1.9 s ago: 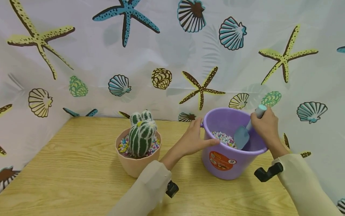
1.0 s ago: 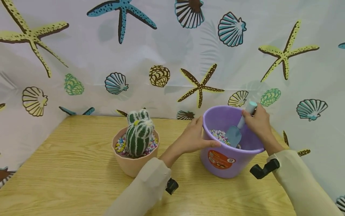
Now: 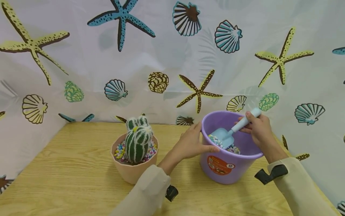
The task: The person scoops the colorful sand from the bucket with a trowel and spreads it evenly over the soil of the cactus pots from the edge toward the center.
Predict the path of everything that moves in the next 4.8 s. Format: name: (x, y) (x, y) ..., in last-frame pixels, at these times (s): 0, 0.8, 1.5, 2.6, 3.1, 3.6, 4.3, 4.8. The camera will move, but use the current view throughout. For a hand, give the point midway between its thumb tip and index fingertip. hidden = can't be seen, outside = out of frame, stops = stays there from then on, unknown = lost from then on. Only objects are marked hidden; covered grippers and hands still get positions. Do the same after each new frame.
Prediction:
light blue trowel: (232, 131) (236, 128) (237, 126) (231, 132) (236, 129) (241, 124) stops
right hand: (230, 111) (238, 111) (241, 111) (230, 113) (238, 112) (243, 110) stops

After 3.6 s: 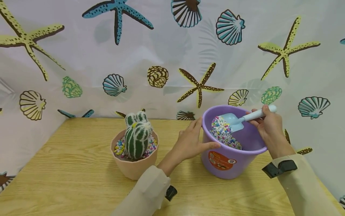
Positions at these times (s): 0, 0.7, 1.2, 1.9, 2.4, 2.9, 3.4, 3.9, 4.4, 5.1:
light blue trowel: (242, 119) (241, 121) (242, 118) (241, 118) (239, 118) (234, 118) (225, 120) (212, 120) (202, 121) (191, 121)
left hand: (198, 127) (198, 127) (196, 126) (191, 127) (183, 127) (177, 130) (172, 136) (165, 142) (154, 148) (126, 155)
right hand: (245, 105) (245, 105) (247, 105) (248, 106) (246, 106) (242, 106) (233, 108) (221, 108) (211, 109) (199, 108)

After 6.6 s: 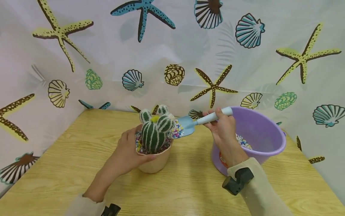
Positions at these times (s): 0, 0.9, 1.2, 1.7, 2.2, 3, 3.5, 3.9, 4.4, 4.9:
light blue trowel: (196, 122) (192, 126) (191, 126) (189, 126) (186, 126) (187, 122) (188, 119) (188, 121) (190, 120) (198, 119)
right hand: (204, 108) (197, 110) (197, 108) (193, 108) (186, 106) (185, 103) (185, 102) (186, 102) (189, 102) (200, 100)

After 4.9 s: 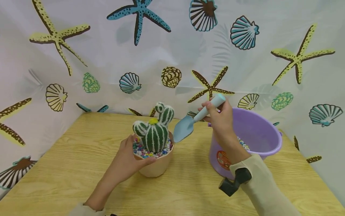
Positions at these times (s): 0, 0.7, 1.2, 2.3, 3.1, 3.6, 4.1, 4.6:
light blue trowel: (194, 120) (219, 119) (233, 120) (261, 123) (259, 128) (260, 129) (259, 130) (246, 126)
left hand: (138, 141) (139, 143) (145, 148) (184, 144) (199, 130) (206, 127) (209, 126) (211, 127)
right hand: (196, 102) (224, 102) (240, 102) (263, 104) (243, 109) (246, 114) (245, 115) (238, 110)

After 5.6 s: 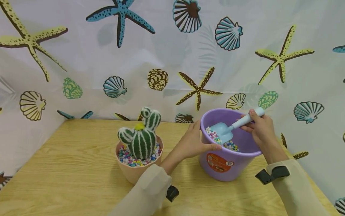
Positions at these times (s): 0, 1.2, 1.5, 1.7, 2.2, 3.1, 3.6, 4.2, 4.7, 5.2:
light blue trowel: (231, 128) (239, 125) (239, 127) (238, 128) (239, 125) (240, 120) (235, 119) (229, 121) (221, 125) (215, 125)
right hand: (233, 109) (245, 109) (243, 109) (242, 109) (243, 109) (246, 108) (243, 108) (239, 109) (231, 112) (225, 112)

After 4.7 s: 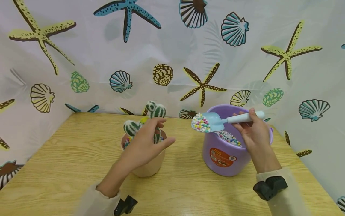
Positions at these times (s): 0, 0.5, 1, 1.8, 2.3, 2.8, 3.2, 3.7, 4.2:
light blue trowel: (225, 121) (219, 121) (209, 121) (199, 122) (196, 121) (196, 122) (193, 122) (191, 123) (186, 124)
left hand: (162, 126) (141, 130) (124, 132) (130, 139) (130, 142) stops
right hand: (235, 109) (229, 108) (219, 107) (209, 107) (204, 106) (203, 106) (201, 106) (198, 106) (190, 106)

